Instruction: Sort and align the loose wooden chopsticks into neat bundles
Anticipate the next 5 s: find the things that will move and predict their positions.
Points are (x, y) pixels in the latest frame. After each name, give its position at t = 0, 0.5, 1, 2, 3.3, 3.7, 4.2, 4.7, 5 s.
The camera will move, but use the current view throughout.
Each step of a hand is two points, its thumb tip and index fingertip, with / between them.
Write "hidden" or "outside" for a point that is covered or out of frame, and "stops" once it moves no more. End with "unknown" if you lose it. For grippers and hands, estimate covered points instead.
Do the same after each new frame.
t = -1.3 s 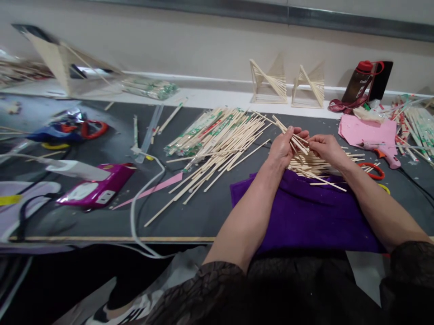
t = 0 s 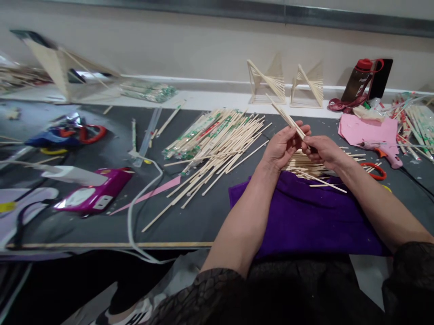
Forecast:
small bundle of wooden chopsticks: (288, 119) (280, 122) (285, 126) (315, 141) (316, 141) (317, 143) (317, 143) (325, 125) (312, 126)
left hand: (296, 129)/(301, 121) (293, 127)/(295, 126) (297, 131)/(297, 132) (314, 151)/(315, 152) (316, 148)/(319, 150) (318, 150)/(320, 151) (320, 151)/(319, 153) (316, 146)/(318, 149) (302, 133)/(302, 137)
right hand: (300, 139)/(304, 149) (298, 143)/(299, 152) (307, 136)/(307, 142) (322, 125)/(322, 127) (324, 122)/(323, 124) (324, 126)/(323, 126) (324, 127)/(323, 127) (325, 128)/(326, 126) (346, 122)/(350, 127)

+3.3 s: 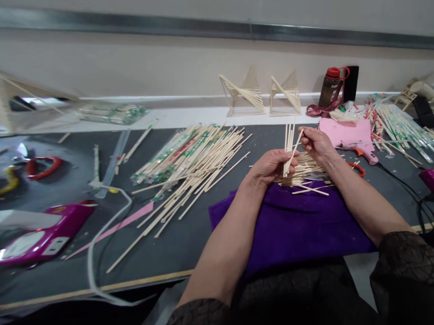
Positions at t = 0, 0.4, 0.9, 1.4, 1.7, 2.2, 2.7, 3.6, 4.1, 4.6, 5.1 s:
small bundle of wooden chopsticks: (290, 150) (292, 152) (291, 152) (299, 135) (288, 136) (289, 138) stops
handful of wooden chopsticks: hidden hidden hidden hidden hidden hidden hidden hidden (203, 154) (193, 123) (262, 137)
left hand: (295, 155)/(298, 156) (298, 157)/(299, 158) (299, 158)/(299, 159) (294, 153)/(297, 156) (282, 141)/(282, 144) (268, 159)/(276, 151) (201, 173)/(200, 174) (221, 169)/(217, 166) (209, 157)/(204, 161) (207, 131)/(211, 127) (264, 133)/(263, 122)
right hand: (300, 129)/(300, 131) (301, 133)/(300, 132) (302, 133)/(300, 133) (302, 134)/(303, 133) (322, 126)/(326, 131) (317, 126)/(321, 131) (311, 130)/(316, 135) (308, 129)/(314, 137) (307, 133)/(311, 138) (307, 134)/(311, 138) (297, 148)/(294, 144)

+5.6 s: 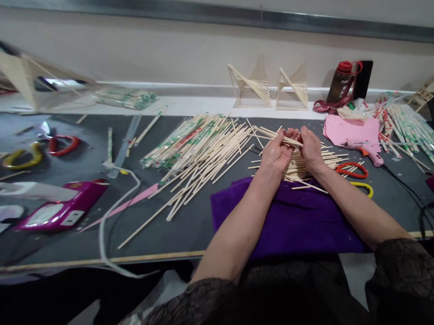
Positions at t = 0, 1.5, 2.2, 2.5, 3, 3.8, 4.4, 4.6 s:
handful of wooden chopsticks: (279, 137) (272, 136) (273, 134) (275, 133) (272, 136) (271, 136) (265, 133) (265, 133)
left hand: (281, 132)/(284, 126) (280, 133)/(280, 133) (284, 132)/(283, 135) (286, 132)/(285, 135) (276, 132)/(277, 134) (278, 132)/(277, 139) (273, 127)/(273, 133) (276, 126)/(274, 134)
right hand: (299, 125)/(300, 141) (293, 140)/(297, 146) (297, 140)/(296, 146) (301, 140)/(299, 144) (296, 143)/(295, 146) (294, 147)/(292, 147) (283, 138)/(292, 150) (284, 142)/(290, 151)

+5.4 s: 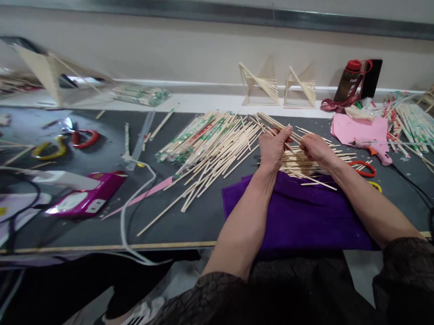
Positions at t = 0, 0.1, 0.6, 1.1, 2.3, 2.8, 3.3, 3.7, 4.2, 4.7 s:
handful of wooden chopsticks: (279, 129) (280, 130) (272, 128) (272, 129) (274, 134) (275, 126) (298, 132) (299, 143) (294, 139) (293, 137)
left hand: (293, 126)/(289, 135) (298, 127)/(294, 136) (281, 116)/(279, 129) (280, 119)/(279, 130) (280, 116)/(282, 133) (290, 122)/(293, 126) (294, 135)/(296, 135) (300, 146)/(297, 149) (299, 142)/(296, 147) unknown

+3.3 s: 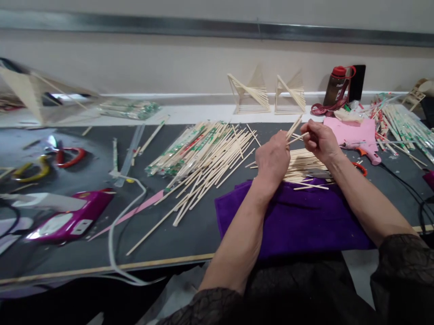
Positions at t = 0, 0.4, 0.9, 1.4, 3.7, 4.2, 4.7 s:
handful of wooden chopsticks: (288, 137) (290, 148) (285, 145) (283, 143) (279, 137) stops
left hand: (283, 141)/(287, 141) (291, 151)/(289, 154) (290, 147)/(287, 152) unknown
right hand: (305, 116)/(302, 131) (297, 138)/(302, 143) (295, 138)/(303, 145) (292, 137)/(297, 143) (297, 136)/(294, 136) (308, 135)/(306, 130) (295, 136)/(294, 137)

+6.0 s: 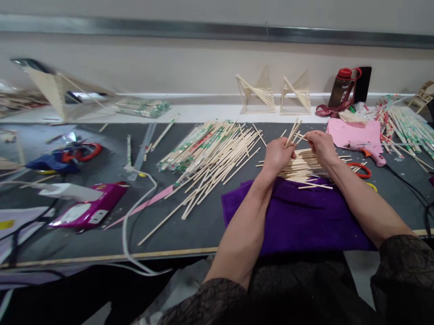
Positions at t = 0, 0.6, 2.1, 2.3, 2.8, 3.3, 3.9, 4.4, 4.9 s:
handful of wooden chopsticks: (291, 138) (289, 141) (290, 141) (290, 140) (289, 140) (289, 140) (293, 139) (292, 143) (298, 152)
left hand: (294, 145)/(293, 155) (291, 148)/(291, 157) (292, 148)/(293, 152) (292, 147)/(293, 151) (292, 148)/(292, 152) (291, 147)/(292, 151) (295, 148)/(295, 154) (293, 147)/(294, 150) (296, 156)/(298, 159)
right hand: (307, 137)/(306, 138) (303, 142)/(299, 145) (303, 142)/(302, 143) (303, 141)/(303, 142) (301, 139)/(300, 139) (300, 140)/(298, 142) (313, 134)/(308, 137) (354, 100)/(356, 101) (320, 126)/(321, 128)

